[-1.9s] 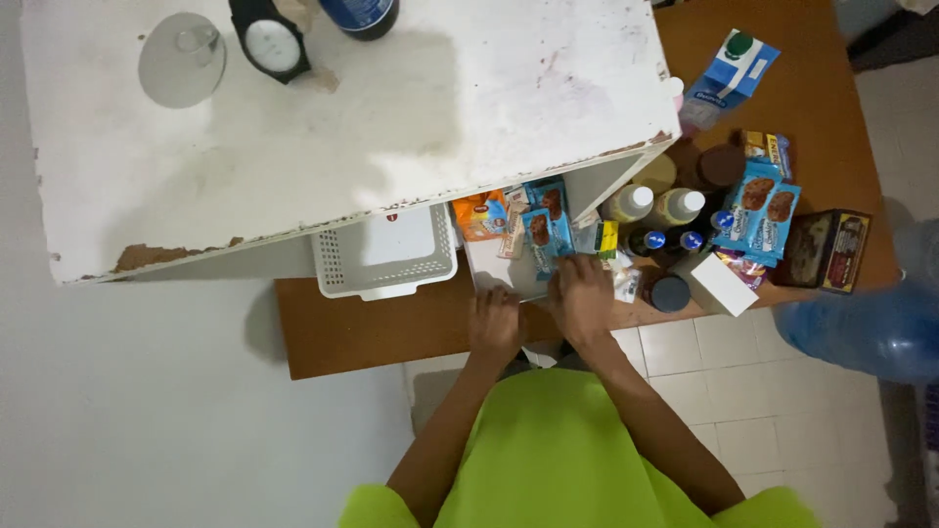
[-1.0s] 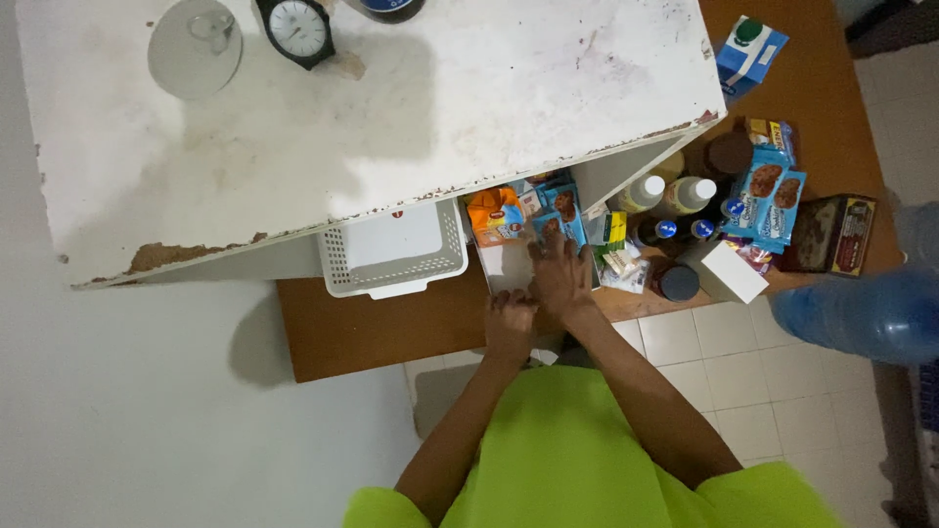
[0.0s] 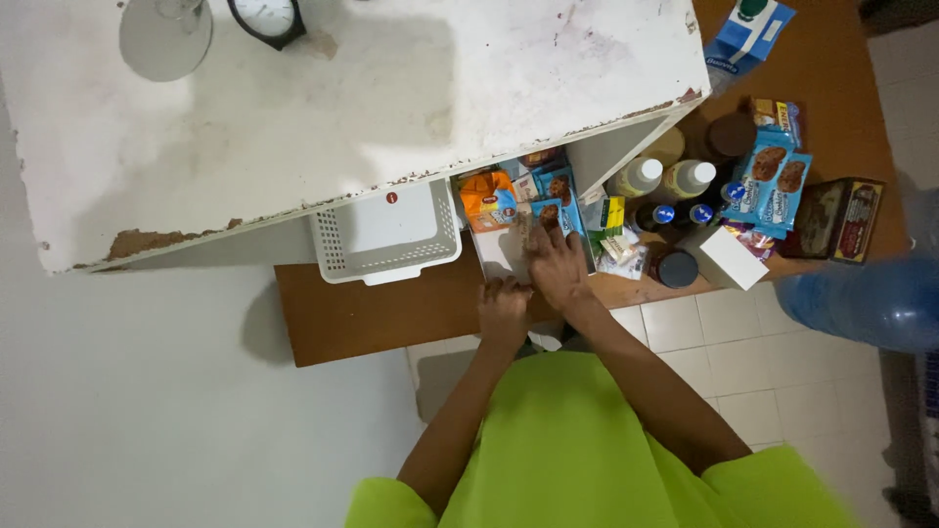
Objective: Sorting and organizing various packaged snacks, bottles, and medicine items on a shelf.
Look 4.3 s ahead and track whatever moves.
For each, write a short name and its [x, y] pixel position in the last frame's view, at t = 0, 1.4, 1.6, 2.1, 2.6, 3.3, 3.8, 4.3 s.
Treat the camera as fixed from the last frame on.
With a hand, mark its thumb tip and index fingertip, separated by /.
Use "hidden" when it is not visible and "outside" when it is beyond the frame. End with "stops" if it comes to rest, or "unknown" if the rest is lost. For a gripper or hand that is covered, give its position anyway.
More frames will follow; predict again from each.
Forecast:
beige sachet: [525, 227] [624, 206] [619, 200] [612, 204] [597, 198] stops
blue cookie packet: [549, 221] [554, 214] [557, 213] [553, 220] [555, 225] [587, 252] [750, 222] [797, 175]
left hand: [526, 299]/[527, 291] [568, 255]/[568, 224] [600, 248]/[599, 220] [560, 248]/[551, 223] [541, 242]/[538, 220] [587, 258]/[587, 257] [749, 241]/[739, 233] [733, 229]/[726, 213]
right hand: [537, 267]/[532, 254] [642, 234]/[651, 237] [631, 222]/[634, 227] [622, 223]/[619, 223] [565, 262]/[567, 250] [613, 282]/[620, 265] [760, 256]/[801, 236] [788, 193]/[816, 191]

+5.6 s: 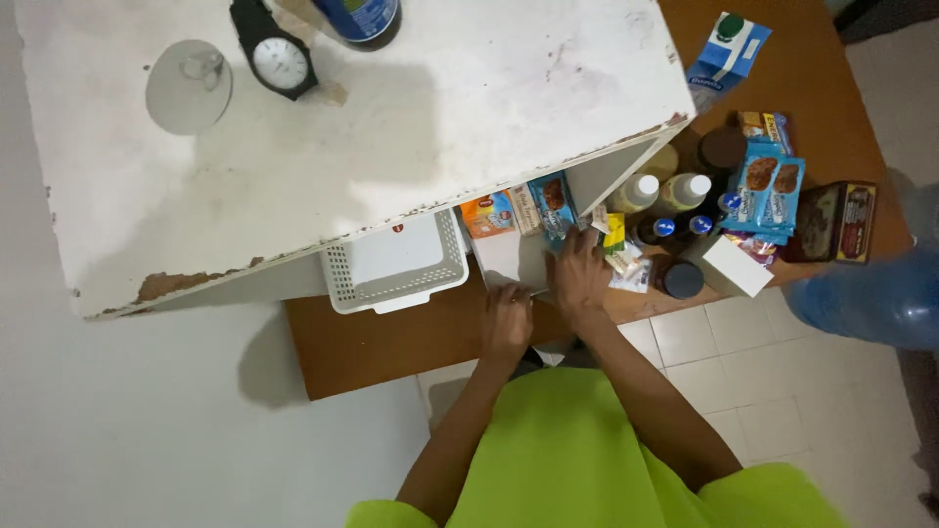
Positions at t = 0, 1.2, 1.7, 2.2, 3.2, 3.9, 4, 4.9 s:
blue cookie packet: [555, 205] [554, 216] [638, 250] [820, 192] [801, 183] [791, 188] stops
blue cookie packet: hidden hidden [553, 206] [553, 206] [553, 206] [553, 206] [553, 206] [558, 243]
left hand: [528, 302]/[528, 292] [525, 306]/[533, 290] [583, 277]/[586, 257] [712, 263]/[720, 239] [695, 265]/[701, 241] [543, 298]/[540, 286] [538, 301]/[540, 288] [530, 317]/[537, 299]
right hand: [547, 255]/[574, 227] [561, 264]/[570, 265] [662, 284]/[668, 273] [833, 220]/[838, 225] [805, 205]/[819, 197] [567, 267]/[568, 247] [553, 263]/[558, 239] [552, 272]/[568, 251]

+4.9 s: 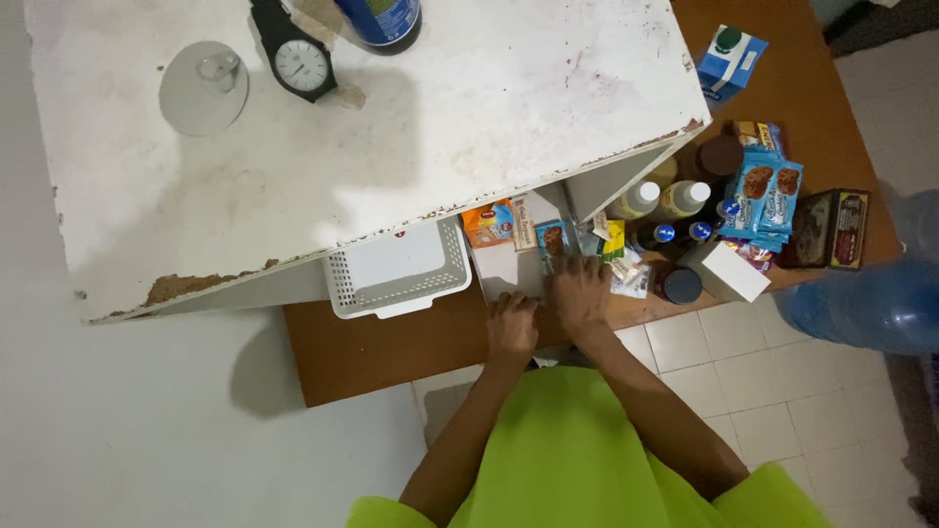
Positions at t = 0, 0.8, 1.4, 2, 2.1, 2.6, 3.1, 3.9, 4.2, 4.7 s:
blue cookie packet: [555, 248] [594, 264] [790, 222] [780, 190] [780, 190] [789, 196] stops
beige sachet: [522, 223] [522, 223] [522, 223] [522, 223] [522, 223] [522, 223] [522, 223] [532, 243] [534, 254] [636, 253]
left hand: [528, 323]/[535, 304] [559, 304]/[565, 276] [716, 273]/[720, 250] [731, 261]/[736, 241] [731, 261]/[736, 239] [692, 274]/[695, 252] [554, 310]/[546, 297] [537, 331]/[540, 321] [535, 327]/[540, 316] [569, 304]/[573, 285]
right hand: [550, 277]/[566, 256] [594, 299]/[611, 263] [784, 235]/[817, 224] [792, 211]/[804, 200] [792, 213]/[803, 199] [792, 229]/[799, 217] [586, 282]/[585, 265] [544, 271]/[546, 261] [548, 267]/[550, 256] [652, 269]/[657, 264]

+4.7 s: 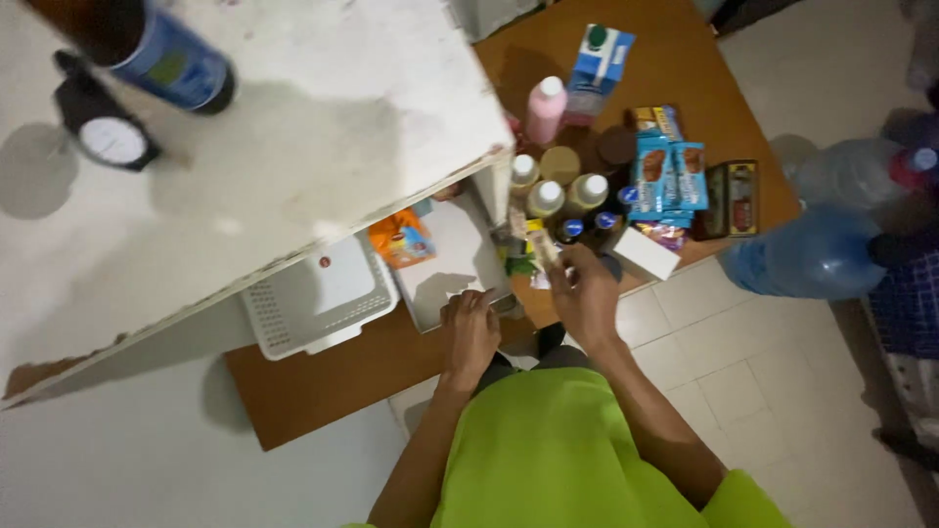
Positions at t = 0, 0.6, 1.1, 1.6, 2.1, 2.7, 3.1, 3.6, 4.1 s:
beige sachet: [547, 252] [680, 174] stops
orange cracker packet: [401, 238] [401, 238] [401, 238] [401, 238] [401, 238] [416, 272] [429, 274] [487, 277] [644, 203]
left hand: [490, 312]/[492, 292] [610, 269]/[610, 249] [608, 266]/[611, 245] [502, 308]/[490, 282] [468, 338]/[467, 321] [482, 342]/[468, 329] [480, 342]/[466, 324] [459, 320]/[460, 298] [543, 281]/[549, 254]
right hand: [554, 268]/[558, 263] [684, 183]/[696, 180] [690, 194]/[705, 174] [594, 263]/[591, 246] [425, 291]/[408, 246] [418, 296]/[413, 283] [430, 309]/[423, 261] [486, 315]/[503, 264] [633, 233]/[692, 190]

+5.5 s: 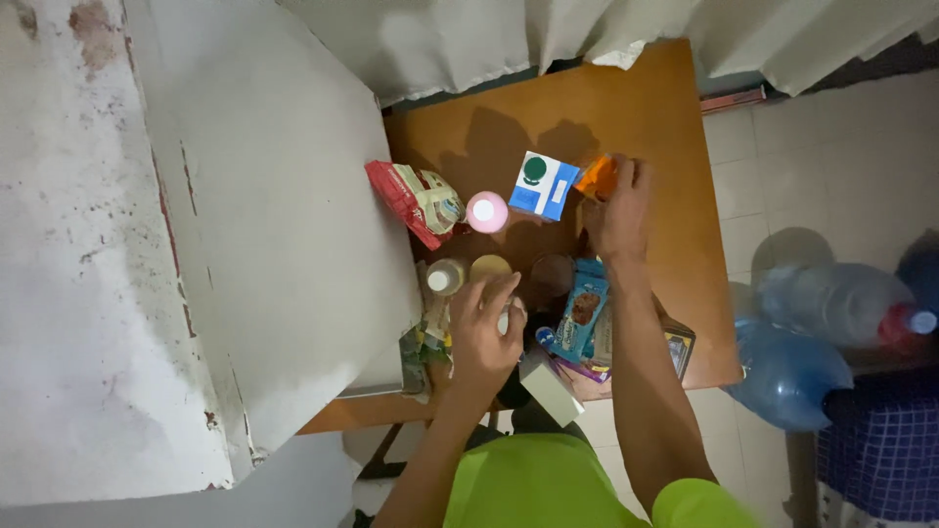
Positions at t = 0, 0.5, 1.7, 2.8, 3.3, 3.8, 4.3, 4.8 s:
grey rectangular tray: [376, 367] [376, 367] [376, 367] [338, 377] [346, 375] [340, 339] [354, 353] [354, 353]
dark red tea box: hidden hidden hidden [320, 320] [326, 337] [314, 411] [371, 499] [666, 382]
left hand: [515, 305]/[515, 276] [517, 306]/[519, 279] [311, 437]/[312, 411] [312, 475]/[324, 462] [317, 470]/[333, 460] [309, 426]/[321, 408] [328, 442]/[333, 420] [470, 445]/[478, 427]
right hand: [592, 198]/[616, 155] [627, 179]/[643, 178] [337, 452]/[335, 432] [279, 373]/[296, 353] [289, 385]/[311, 368] [282, 452]/[304, 435] outside [652, 406]/[736, 419]

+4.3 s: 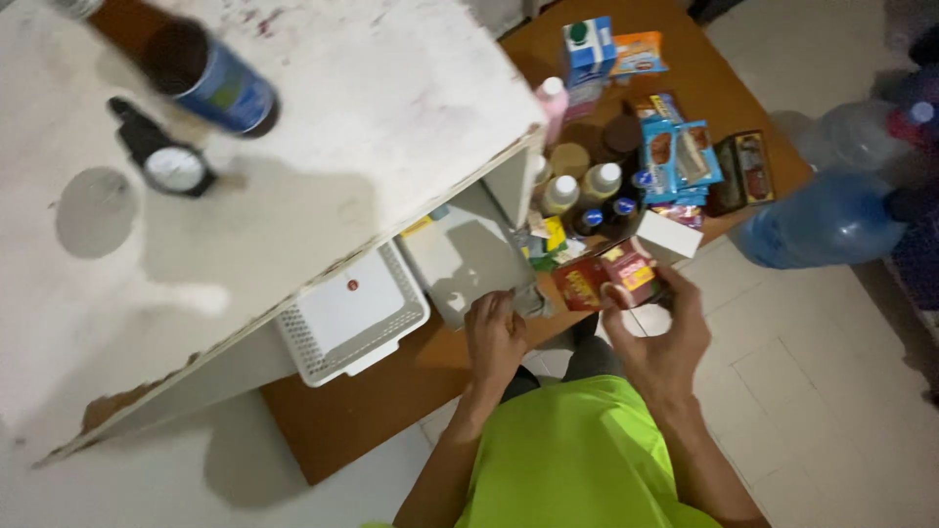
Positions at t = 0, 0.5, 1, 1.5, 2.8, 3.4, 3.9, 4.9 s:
grey rectangular tray: [468, 260] [468, 260] [468, 260] [468, 260] [459, 268] [478, 287] [459, 266] [521, 239]
dark red tea box: [606, 277] [802, 82] [764, 31] [732, 57] [705, 77] stops
small light blue box: [439, 213] hidden hidden hidden hidden [447, 235] [472, 259] [627, 94]
left hand: [513, 315]/[512, 291] [658, 221]/[662, 197] [730, 140]/[734, 117] [732, 130]/[738, 102] [477, 339]/[484, 322] [505, 372]/[509, 360] [487, 336]/[490, 321] [625, 205]/[623, 178]
right hand: [610, 298]/[661, 264] [800, 103]/[876, 59] [765, 59]/[797, 18] [737, 100]/[762, 65] [465, 289]/[465, 271] [447, 264]/[442, 245] [484, 281]/[485, 254] [656, 101]/[633, 70]

